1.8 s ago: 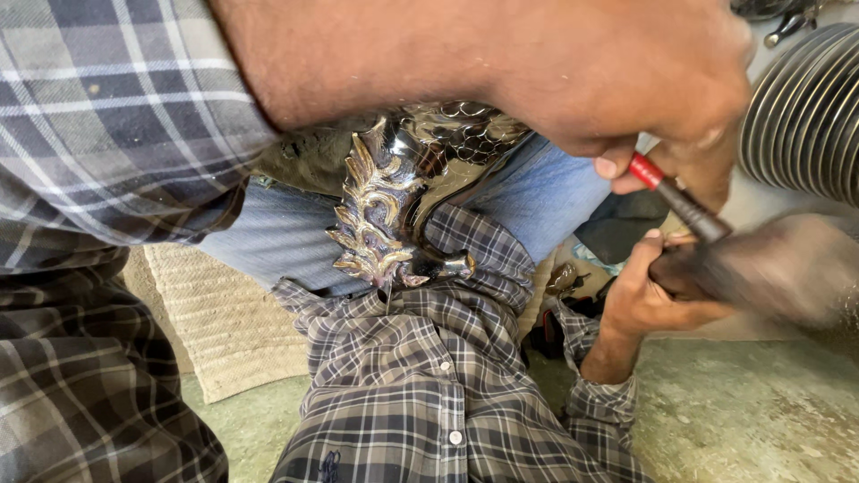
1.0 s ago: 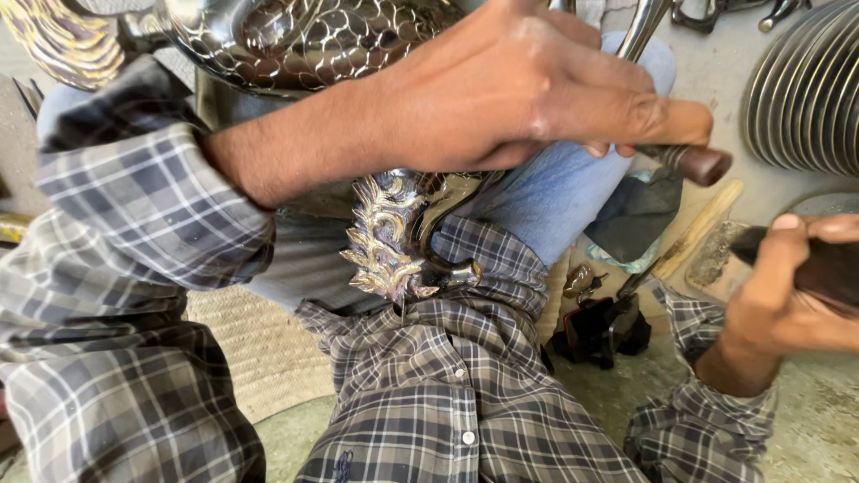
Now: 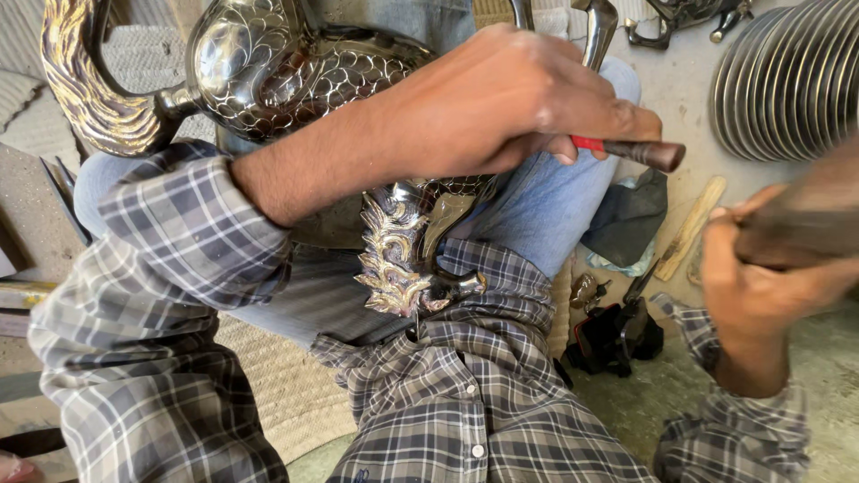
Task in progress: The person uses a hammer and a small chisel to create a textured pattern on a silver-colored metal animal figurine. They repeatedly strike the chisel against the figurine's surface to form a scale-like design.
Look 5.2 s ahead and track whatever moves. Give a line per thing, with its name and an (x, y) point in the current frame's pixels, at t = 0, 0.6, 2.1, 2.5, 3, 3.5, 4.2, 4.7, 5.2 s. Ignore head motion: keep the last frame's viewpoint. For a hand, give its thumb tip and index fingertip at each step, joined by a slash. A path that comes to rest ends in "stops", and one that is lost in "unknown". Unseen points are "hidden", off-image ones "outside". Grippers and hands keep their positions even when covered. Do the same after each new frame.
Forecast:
dark wooden mallet: (808, 221) (744, 213) (796, 216) (798, 251) (784, 271) (755, 236) (798, 285) (787, 232) (792, 207)
small chisel with red band: (620, 149) (619, 156) (588, 116) (597, 135) (580, 159) (596, 113) (586, 154) (594, 129) (585, 114)
left hand: (565, 136)/(655, 118) (577, 170)/(657, 155) (538, 108)/(601, 74) (563, 129)/(624, 96) (543, 155)/(598, 135) (555, 124)/(560, 77) (552, 155)/(563, 127) (545, 136)/(539, 102) (533, 127)/(522, 99)
right hand: (725, 217)/(816, 191) (640, 226)/(757, 231) (748, 228)/(774, 218) (763, 231)/(787, 225) (730, 237)/(858, 271) (681, 223)/(786, 235) (759, 237)/outside (721, 214)/(818, 207) (739, 200)/(817, 194)

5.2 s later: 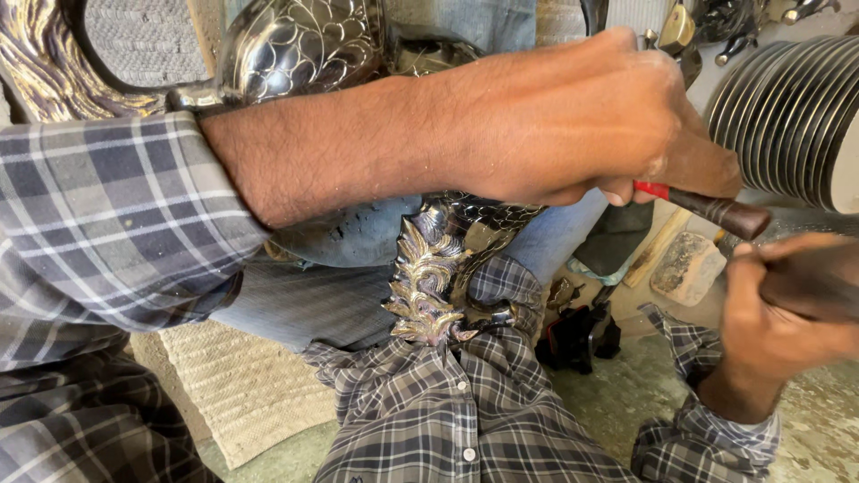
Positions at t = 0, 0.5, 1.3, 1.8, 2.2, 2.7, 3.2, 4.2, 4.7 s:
dark wooden mallet: (819, 284) (822, 299) (792, 266) (828, 288) (842, 274) (847, 197) outside (756, 144) (592, 188)
small chisel with red band: (691, 203) (685, 207) (663, 228) (692, 185) (679, 192) (681, 154) (696, 100) outside (739, 78)
left hand: (622, 198)/(617, 167) (628, 191)/(651, 169) (615, 193)/(612, 177) (641, 206)/(677, 160) (628, 205)/(695, 161) (653, 168)/(736, 109) (667, 143)/(693, 84) (711, 56)/outside (706, 137)/(788, 34)
right hand: (763, 264)/(851, 282) (760, 273)/(851, 277) (733, 260)/outside (771, 263)/outside (796, 269)/outside (798, 240)/(815, 241) (809, 189)/(850, 178) (642, 158)/(711, 121) (553, 213)/(611, 140)

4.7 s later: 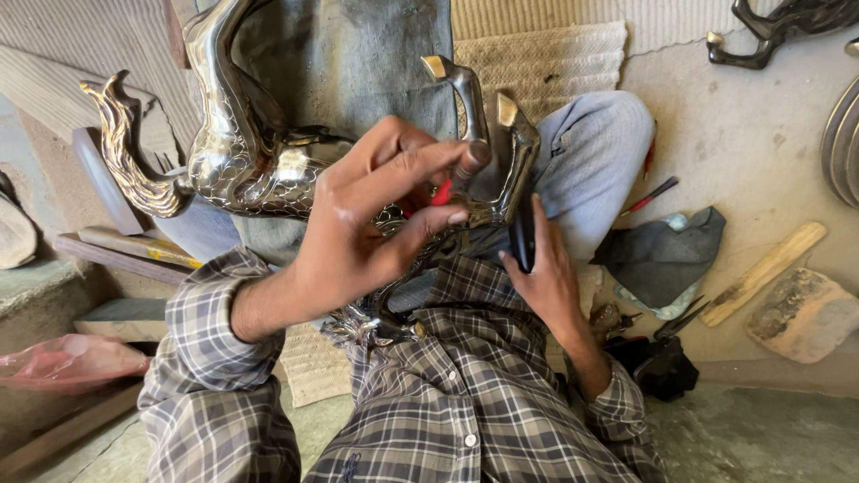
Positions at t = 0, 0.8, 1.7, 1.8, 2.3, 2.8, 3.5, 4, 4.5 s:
dark wooden mallet: (522, 228) (475, 254) (475, 254) (486, 244) (530, 182) (728, 145) (750, 168) (750, 177) (752, 266)
small chisel with red band: (454, 178) (408, 300) (540, 260) hidden hidden hidden hidden hidden hidden
small chisel with red band: hidden (550, 275) (399, 252) (395, 197) (517, 143) (538, 152) (543, 151) (538, 139) (543, 186)
left hand: (456, 217)/(464, 151) (464, 338)/(468, 317) (424, 266)/(429, 250) (409, 224)/(405, 191) (515, 188)/(526, 120) (531, 194)/(566, 114) (523, 194)/(565, 111) (540, 186)/(549, 95) (527, 228)/(546, 160)
right hand: (496, 246)/(541, 184) (524, 291)/(511, 268) (524, 235)/(563, 195) (478, 242)/(500, 212) (540, 226)/(563, 163) (624, 242)/(675, 191) (685, 206)/(789, 133) (663, 217)/(751, 166) (715, 265)/(844, 221)

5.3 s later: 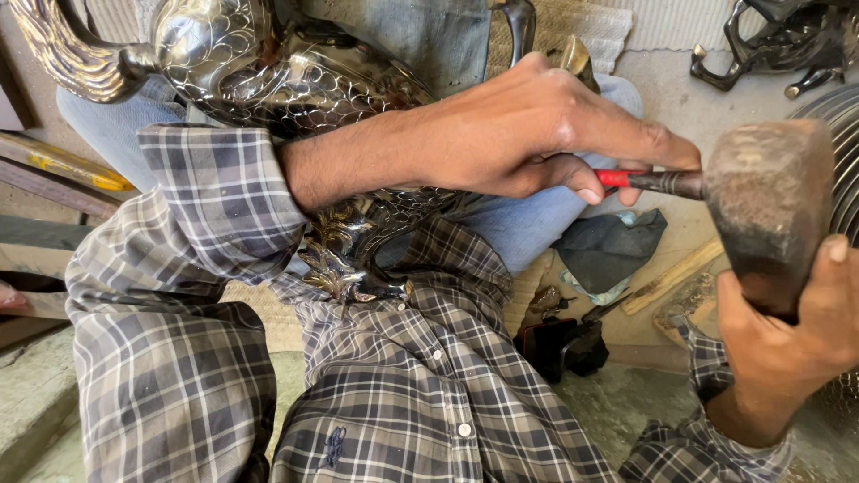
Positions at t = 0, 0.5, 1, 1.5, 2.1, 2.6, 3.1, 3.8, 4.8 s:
dark wooden mallet: (768, 208) (801, 247) (789, 253) (798, 296) (767, 310) (694, 285) (760, 204) (821, 210) (804, 266)
small chisel with red band: (642, 180) (632, 196) (620, 186) (631, 185) (611, 224) (594, 248) (635, 134) (627, 119) (642, 143)
left hand: (604, 208)/(688, 154) (597, 212)/(676, 178) (584, 198)/(659, 161) (587, 217)/(667, 166) (564, 200)/(649, 209) (580, 219)/(645, 248) (599, 167)/(656, 105) (595, 151)/(648, 85) (607, 165)/(655, 120)
right hand: (748, 266)/(818, 253) (751, 281)/(800, 281) (750, 274)/(786, 270) (754, 284)/(779, 286) (726, 300)/(821, 315) (686, 292)/(769, 317) (706, 248)/(794, 234) (758, 223)/(776, 226) (710, 296)/(761, 237)

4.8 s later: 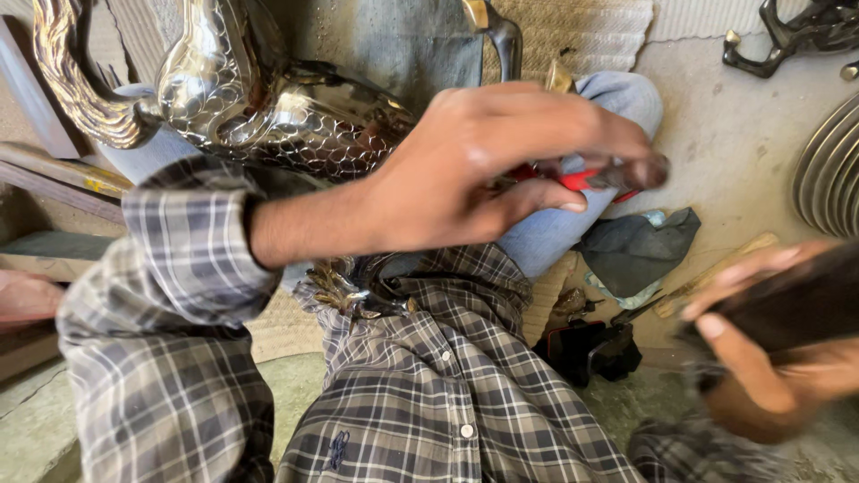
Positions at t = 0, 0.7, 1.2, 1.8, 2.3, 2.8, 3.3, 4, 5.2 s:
dark wooden mallet: (792, 302) (702, 329) (705, 383) (661, 289) (670, 274) (677, 298) (645, 277) (697, 348) (687, 243)
small chisel with red band: (604, 177) (604, 261) (604, 268) (605, 253) (624, 241) (606, 252) (597, 254) (597, 264) (626, 180)
left hand: (575, 196)/(611, 157) (557, 258)/(649, 285) (556, 267)/(645, 296) (565, 247)/(584, 235) (579, 226)/(665, 226) (566, 252)/(645, 254) (562, 240)/(600, 247) (559, 257)/(589, 268) (580, 214)/(669, 148)
right hand: (716, 318)/(773, 256) (598, 311)/(696, 321) (622, 319)/(733, 375) (591, 299)/(663, 315) (576, 282)/(675, 287) (579, 290)/(681, 308) (575, 291)/(644, 302) (612, 300)/(722, 343) (608, 260)/(696, 259)

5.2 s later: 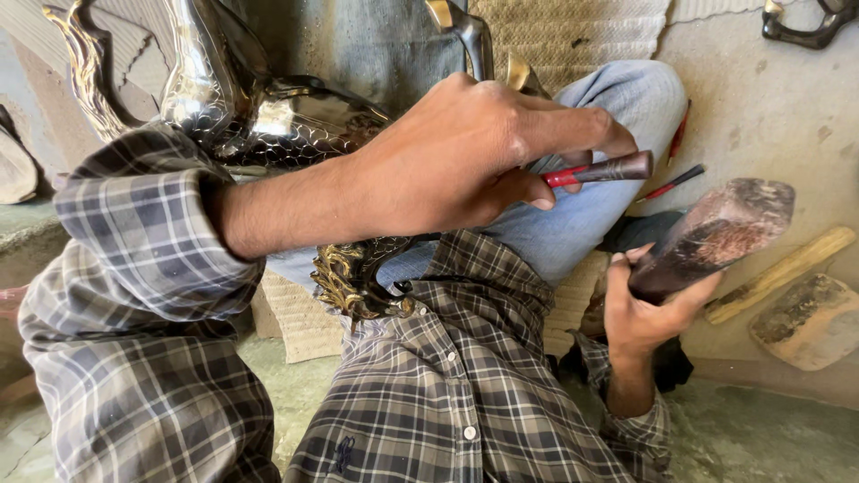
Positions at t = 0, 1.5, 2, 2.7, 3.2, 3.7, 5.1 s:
dark wooden mallet: (711, 239) (704, 122) (692, 99) (825, 61) (839, 39) (776, 231) (687, 217)
small chisel with red band: (591, 172) (506, 156) (461, 131) (483, 125) (509, 117) (566, 137) (579, 196)
left hand: (550, 209)/(629, 135) (507, 167)/(513, 120) (478, 158)/(442, 104) (490, 152)/(465, 92) (504, 154)/(492, 95) (539, 170)/(593, 108) (548, 206)/(616, 181)
right hand: (624, 259)/(722, 256) (754, 206)/(773, 154) (756, 181)/(763, 117) (754, 172)/(748, 119) (761, 180)/(759, 96) (662, 262)/(744, 211) (631, 264)/(732, 232)

